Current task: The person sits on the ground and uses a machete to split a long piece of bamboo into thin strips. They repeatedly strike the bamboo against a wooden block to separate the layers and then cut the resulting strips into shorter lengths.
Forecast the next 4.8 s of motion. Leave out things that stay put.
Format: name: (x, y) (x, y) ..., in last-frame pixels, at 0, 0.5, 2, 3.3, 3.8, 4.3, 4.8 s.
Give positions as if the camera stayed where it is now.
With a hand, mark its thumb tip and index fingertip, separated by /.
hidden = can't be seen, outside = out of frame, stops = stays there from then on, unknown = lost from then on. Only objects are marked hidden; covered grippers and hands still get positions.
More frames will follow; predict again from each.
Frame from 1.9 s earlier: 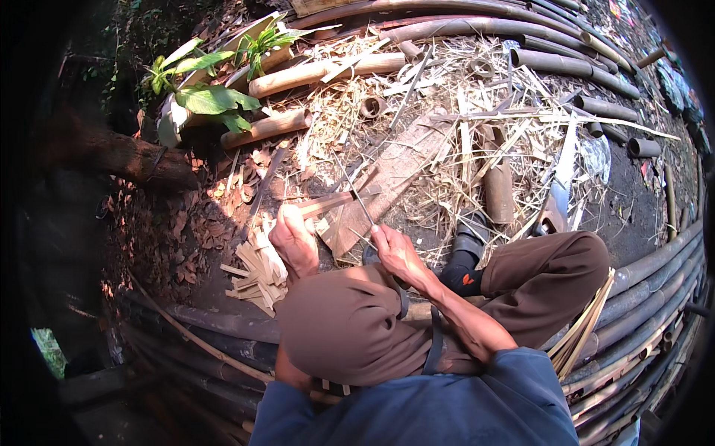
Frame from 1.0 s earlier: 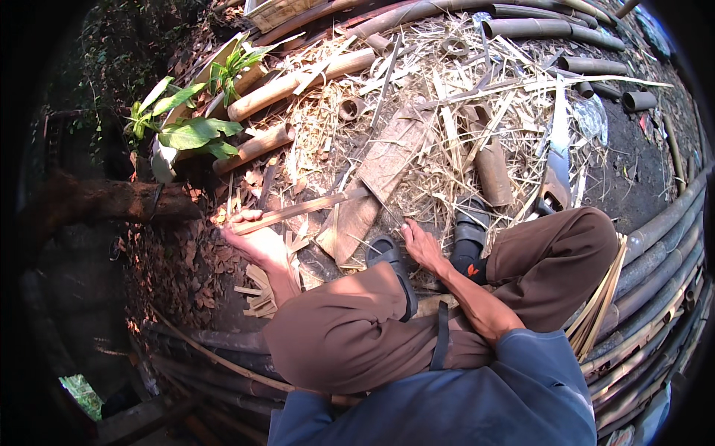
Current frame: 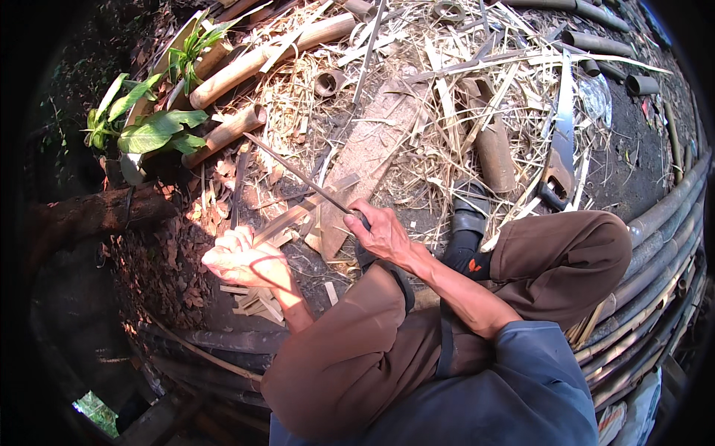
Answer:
machete with dark handle: (321, 193) (381, 181) (364, 182) (361, 197) (335, 170) (331, 173) (344, 126)
flat pale bamboo strip: (297, 213) (318, 199) (348, 173) (360, 176) (354, 178) (345, 177) (326, 172)
left hand: (211, 257)/(227, 245) (229, 235)/(251, 238) (326, 171)/(358, 177) (346, 171)/(375, 173) (331, 174)/(373, 173) (321, 176)/(361, 177) (292, 196)/(290, 178)
right hand: (350, 216)/(360, 220) (393, 198)/(402, 208) (401, 222)/(394, 240) (383, 228)/(368, 214) (377, 231)/(361, 180) (366, 232)/(352, 179) (382, 207)/(368, 155)

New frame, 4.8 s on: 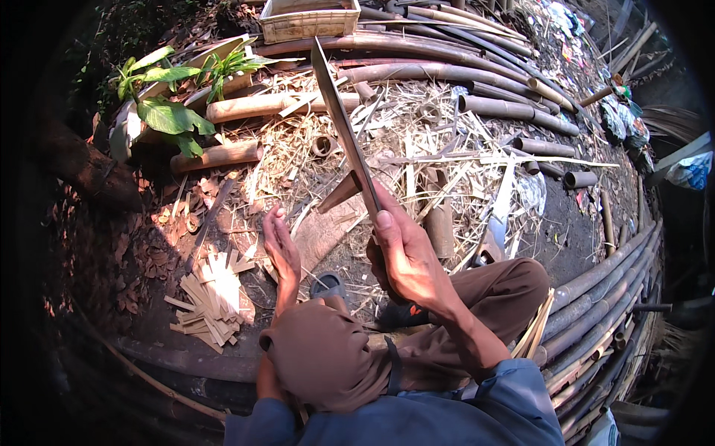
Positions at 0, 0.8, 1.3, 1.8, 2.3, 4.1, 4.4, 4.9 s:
machete with dark handle: (360, 167) (333, 203) (353, 210) (366, 173) (381, 175) (354, 202) (345, 206) (342, 181)
flat pale bamboo strip: (340, 193) (333, 213) (344, 211) (360, 174) (383, 141) (362, 164) (350, 162) (345, 161)
left hand: (277, 222)/(276, 210) (276, 213)/(283, 210) (379, 185)/(364, 165) (396, 140)/(374, 145) (395, 132)/(385, 138) (382, 125)/(373, 142) (361, 127)/(355, 145) (342, 125)/(339, 146)
right hand: (375, 217)/(364, 191) (352, 226)/(350, 212) (350, 222)/(350, 212) (371, 197)/(371, 195) (383, 191)/(381, 192) (361, 221)/(361, 223) (355, 226)/(354, 228) (350, 208)/(349, 214)

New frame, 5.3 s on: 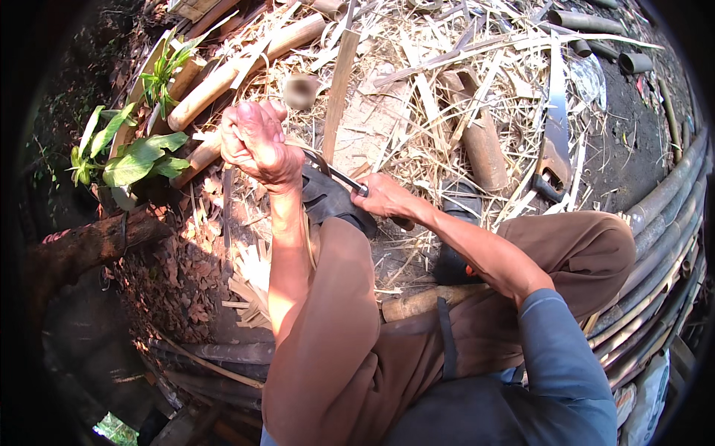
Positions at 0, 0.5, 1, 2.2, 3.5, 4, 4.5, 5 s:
machete with dark handle: (340, 176) (295, 148) (305, 155) (325, 186) (358, 207) (342, 210) (346, 204) (343, 217)
flat pale bamboo strip: (288, 143) (259, 166) (266, 160) (265, 162) (301, 146) (293, 147) (290, 146) (280, 159)
narrow pale bamboo strip: (337, 97) (337, 97) (337, 97) (337, 97) (318, 149) (299, 158) (294, 159) (284, 171)
left hand: (237, 107)/(256, 131) (199, 138)/(223, 165) (204, 135)/(228, 164) (208, 135)/(229, 162) (275, 88)/(295, 107) (272, 89)/(286, 117) (272, 87)/(285, 112) (247, 99)/(264, 124)
right hand: (357, 199)/(358, 199) (331, 180)/(334, 185) (336, 186)/(343, 193) (350, 205)/(357, 209) (365, 218)/(363, 207) (365, 216)/(366, 206) (366, 212)/(369, 201) (367, 226)/(367, 217)

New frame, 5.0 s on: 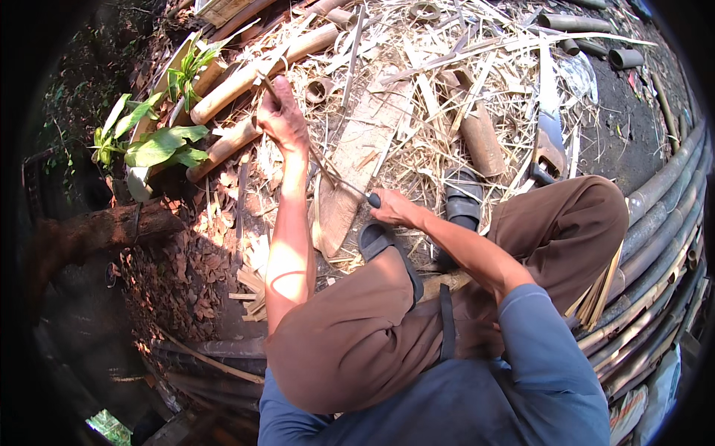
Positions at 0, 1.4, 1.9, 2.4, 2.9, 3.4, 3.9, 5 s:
machete with dark handle: (353, 190) (373, 216) (383, 221) stops
flat pale bamboo strip: (301, 134) (248, 191) (271, 206) (269, 210) (271, 192) (233, 203) (270, 216) (353, 151)
narrow pale bamboo strip: (305, 136) (267, 217) (282, 226) (282, 222) (270, 207) (234, 218) (273, 236) (351, 210)
left hand: (277, 81)/(289, 105) (160, 188)/(171, 169) (187, 178)/(197, 165) (191, 170)/(203, 161) (175, 177)/(185, 166) (146, 207)/(153, 194) (183, 166)/(196, 148) (328, 208)/(333, 210)
right hand: (376, 213)/(376, 205) (348, 189)/(354, 215) (379, 159)/(390, 182) (350, 236)/(370, 228) (389, 174)/(384, 168) (448, 163)/(433, 168) (306, 226)/(299, 207) (373, 145)/(367, 153)

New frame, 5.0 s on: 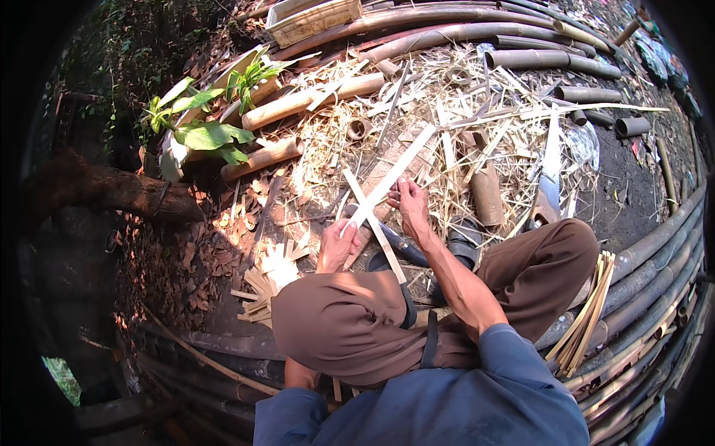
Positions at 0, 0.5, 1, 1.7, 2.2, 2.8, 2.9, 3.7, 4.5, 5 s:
machete with dark handle: (399, 243) (399, 241) (340, 225) (388, 205) (407, 203) (409, 210) (409, 210) (407, 210) (388, 229) (396, 232)
flat pale bamboo strip: (387, 183) (330, 201) (331, 186) (342, 183) (344, 183) (295, 198) (304, 206) (349, 210) (332, 237) (329, 239)
narrow pale bamboo strip: (374, 225) (374, 225) (374, 225) (374, 225) (374, 225) (373, 228) (364, 217) (353, 215) stops
left hand: (355, 224)/(359, 227) (282, 217)/(287, 217) (285, 187)/(283, 178) (280, 189)/(274, 183) (284, 187)/(279, 177) (272, 272)/(270, 268) (295, 274)/(294, 270) (327, 256)/(331, 263) (300, 262)/(300, 273) (297, 257)/(302, 264)
right hand: (403, 183)/(396, 189) (406, 262)/(416, 251) (377, 248)/(386, 247) (388, 225)/(399, 232) (409, 219)/(416, 223) (400, 255)/(405, 252) (398, 248)/(402, 247) (418, 238)/(422, 217) (395, 250)/(408, 249) (404, 246)/(416, 247)

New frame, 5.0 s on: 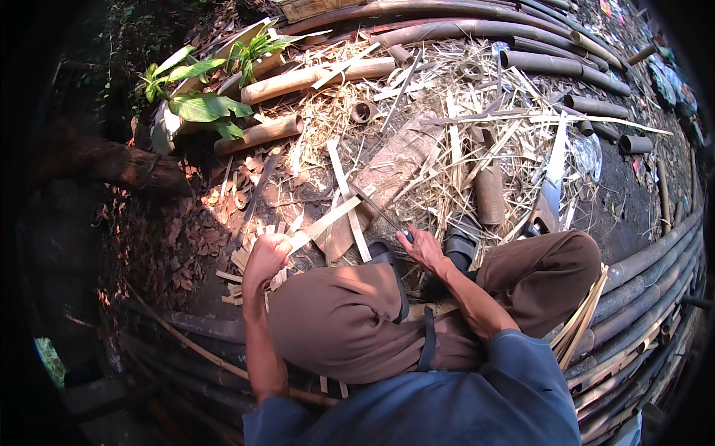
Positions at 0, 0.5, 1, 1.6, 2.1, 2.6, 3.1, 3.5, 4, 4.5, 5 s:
machete with dark handle: (390, 220) (391, 219) (378, 219) (402, 202) (400, 207) (407, 205) (411, 206) (415, 209) (422, 212) stops
flat pale bamboo strip: (322, 224) (317, 225) (331, 206) (322, 183) (330, 181) (332, 180) (330, 218) (350, 218) (365, 212) (361, 216) (357, 209)
left hand: (287, 241)/(291, 249) (292, 239)/(294, 248) (300, 220)/(296, 236) (283, 176)/(294, 175) (301, 176)/(314, 176) (295, 175)/(309, 175) (263, 244)/(278, 239) (344, 222)/(338, 210) (355, 229)/(355, 245) (357, 229)/(359, 240) (353, 225)/(344, 207)
right hand: (397, 235)/(409, 237) (401, 234)/(414, 237) (400, 230)/(414, 231) (405, 218)/(415, 229) (405, 221)/(413, 228) (409, 220)/(417, 229) (402, 180)/(401, 174) (389, 181)/(388, 176) (438, 142)/(435, 165) (422, 153)/(419, 171) (373, 181)/(374, 185)

